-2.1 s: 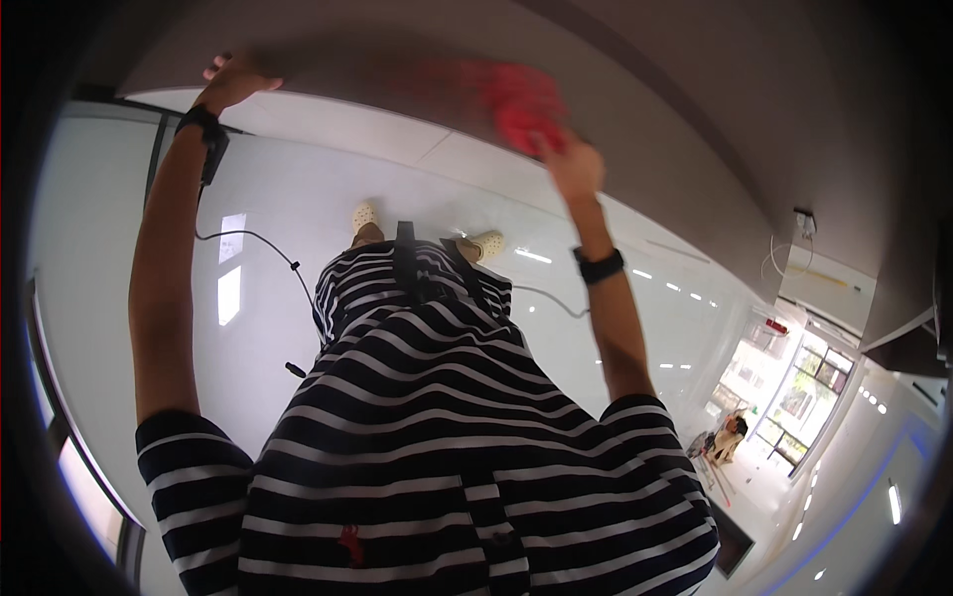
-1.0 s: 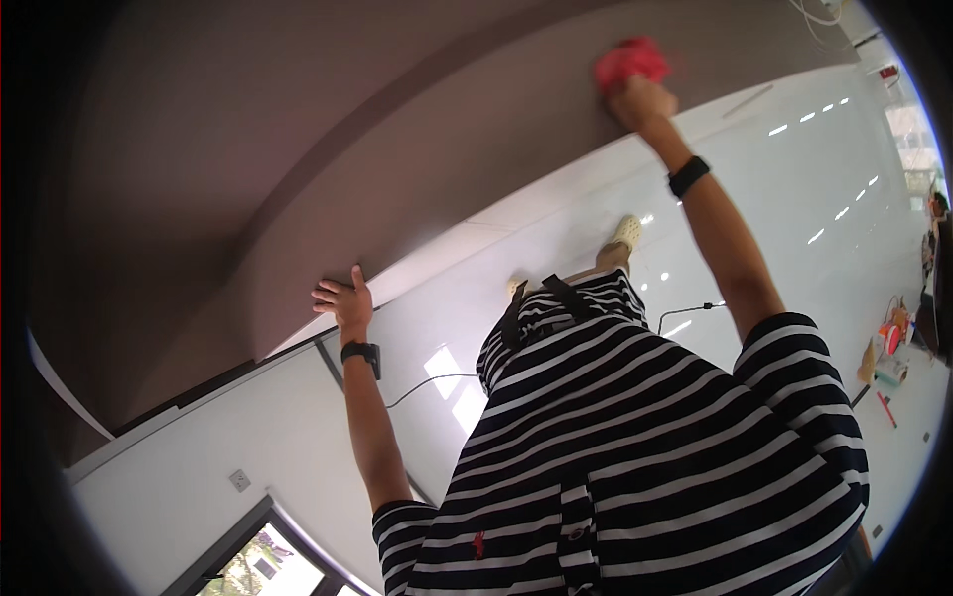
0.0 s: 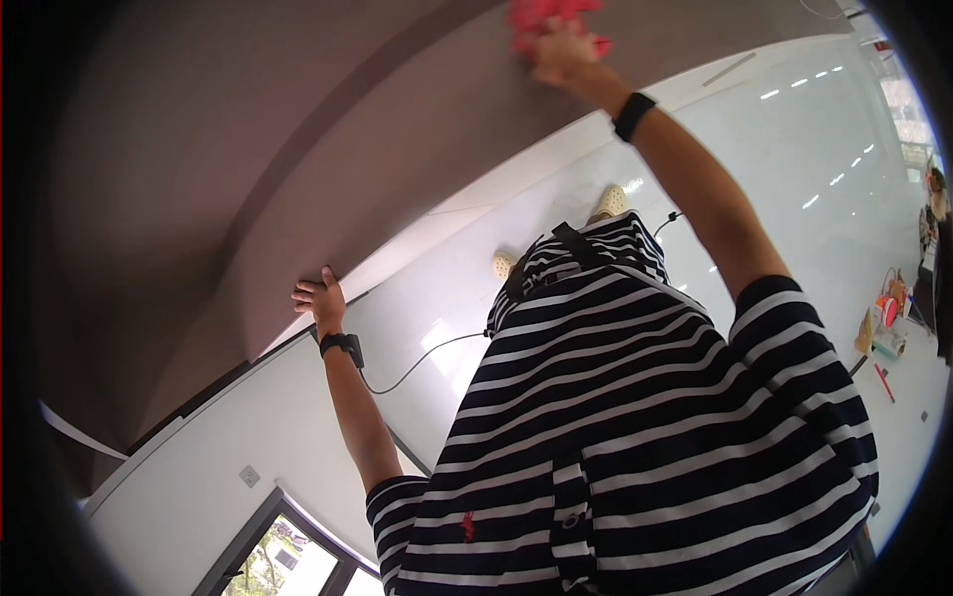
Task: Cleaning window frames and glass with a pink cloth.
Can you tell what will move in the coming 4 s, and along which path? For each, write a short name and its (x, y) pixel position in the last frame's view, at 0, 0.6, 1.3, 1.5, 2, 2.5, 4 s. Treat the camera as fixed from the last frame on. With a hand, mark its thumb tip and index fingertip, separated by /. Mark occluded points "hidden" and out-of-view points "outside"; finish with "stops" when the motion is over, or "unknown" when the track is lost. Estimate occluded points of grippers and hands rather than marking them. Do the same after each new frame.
pink cleaning cloth: (548, 21) (569, 56) (461, 115) (650, 8) (460, 118) (535, 44) hidden
left hand: (326, 268)/(297, 286) (327, 269)/(296, 285) (374, 234)/(326, 250) (370, 234)/(324, 248) (369, 234)/(324, 248) (396, 240)/(354, 227) (95, 358)/(72, 362)
right hand: (536, 71)/(527, 50) (585, 82)/(578, 56) (498, 140)/(478, 129) (651, 29)/(647, 8) (496, 140)/(472, 126) (543, 92)/(530, 66) unknown

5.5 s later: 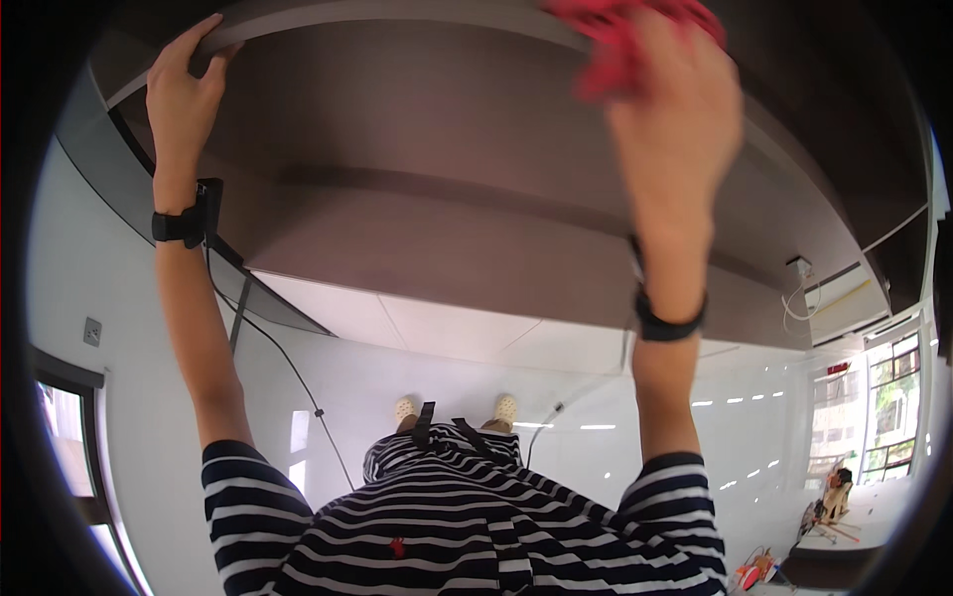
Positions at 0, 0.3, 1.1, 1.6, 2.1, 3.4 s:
pink cleaning cloth: (625, 40) (242, 23) (828, 179) (254, 15) (848, 220) (840, 191)
left hand: (217, 47)/(213, 18) (212, 52)/(217, 20) (183, 63)/(191, 22) (220, 55)/(223, 22) (191, 72)/(199, 30) (179, 65)/(190, 27)
right hand: (628, 72)/(638, 24) (289, 11)/outside (811, 195)/(829, 181) (279, 29)/(274, 6) (835, 236)/(853, 206) (854, 208)/(838, 182)

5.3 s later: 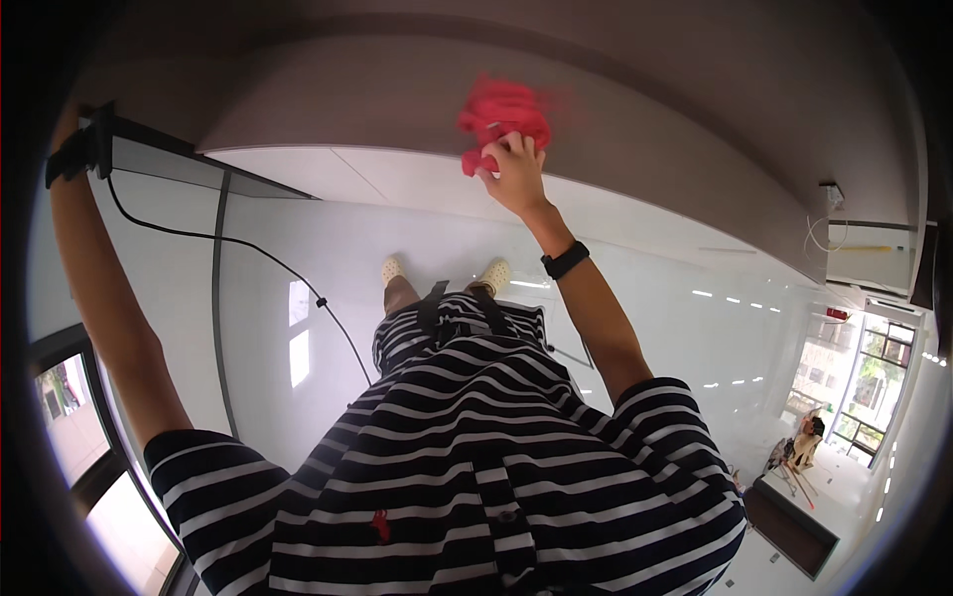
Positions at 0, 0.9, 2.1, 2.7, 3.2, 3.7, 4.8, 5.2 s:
pink cleaning cloth: (503, 119) (670, 200) (666, 242) (606, 284) (534, 305) (479, 270) (482, 243) (480, 253)
white cabinet door: (442, 185) (442, 185) (573, 208) (534, 224) (505, 209) (497, 213) (473, 253) (470, 254)
right hand: (484, 171)/(490, 155) (678, 218)/(687, 194) (670, 246)/(678, 226) (619, 290)/(619, 271) (539, 308)/(528, 293) (480, 250)/(498, 229) (463, 245)/(488, 220) (501, 267)/(493, 246)

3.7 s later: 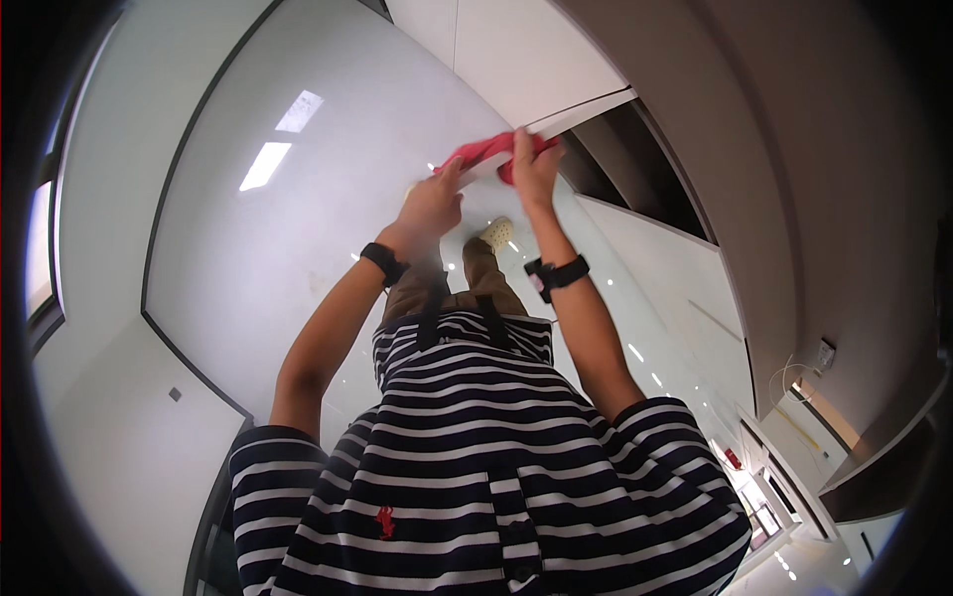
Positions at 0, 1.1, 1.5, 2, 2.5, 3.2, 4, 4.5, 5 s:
pink cleaning cloth: (500, 152) (522, 130) (518, 130) (542, 101) (453, 156) (552, 230) (649, 256) (537, 235) (247, 168)
white cabinet door: (548, 127) (500, 149) (497, 147) (491, 148) (505, 137) (556, 199) (640, 247) stops
left hand: (463, 199)/(463, 164) (435, 193)/(429, 186) (433, 194)/(425, 187) (436, 194)/(431, 181) (433, 192)/(423, 183) (563, 298)/(546, 284) (394, 359)/(399, 365) (366, 328)/(372, 333) (210, 254)/(196, 240)
right hand: (518, 131)/(546, 131) (506, 115)/(542, 117) (527, 159)/(536, 133) (572, 103)/(565, 97) (472, 160)/(463, 147) (588, 232)/(578, 227) (643, 265)/(646, 257) (536, 245)/(533, 245) (241, 178)/(244, 168)

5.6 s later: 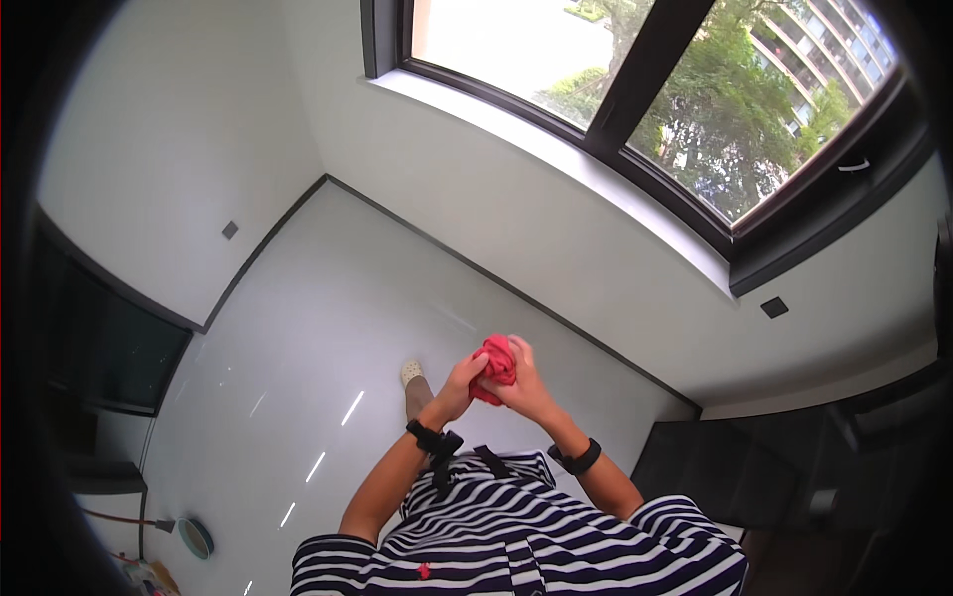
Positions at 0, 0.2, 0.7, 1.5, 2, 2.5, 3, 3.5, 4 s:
pink cleaning cloth: (496, 365) (491, 308) (534, 219) (455, 121) (551, 155) (646, 231) (545, 164) (648, 228) (653, 227)
left hand: (484, 354)/(504, 356) (489, 295)/(501, 301) (502, 190)/(507, 187) (431, 117)/(425, 99) (425, 116)/(414, 97) (419, 116)/(407, 101) (478, 147)/(463, 125) (468, 151)/(458, 127) (480, 150)/(466, 142)
right hand: (486, 378)/(497, 341) (485, 308)/(492, 284) (542, 220)/(548, 205) (457, 131)/(460, 123) (541, 158)/(542, 159) (636, 227)/(649, 223) (537, 173)/(538, 156) (635, 229)/(644, 227) (655, 236)/(659, 228)

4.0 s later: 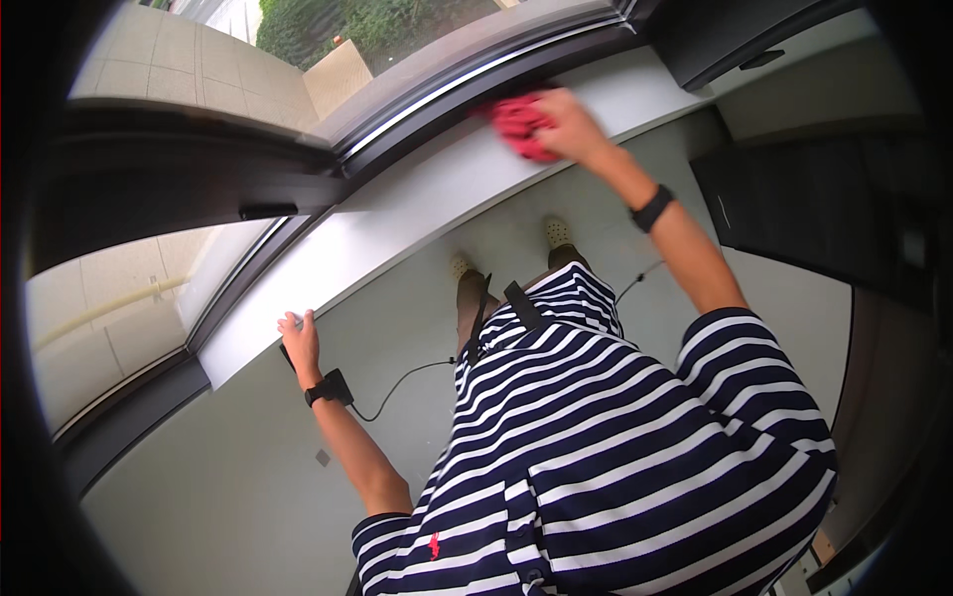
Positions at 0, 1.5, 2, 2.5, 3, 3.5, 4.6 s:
pink cleaning cloth: (524, 125) (693, 74) (674, 65) (605, 50) (638, 30) (601, 20) (376, 164)
left hand: (313, 309)/(298, 313) (345, 265)/(305, 294) unknown
right hand: (540, 136)/(533, 115) (686, 67)/(717, 56) (674, 68)/(692, 50) (610, 64)/(618, 39) (634, 45)/(643, 23) (612, 41)/(607, 9) (407, 160)/(378, 151)

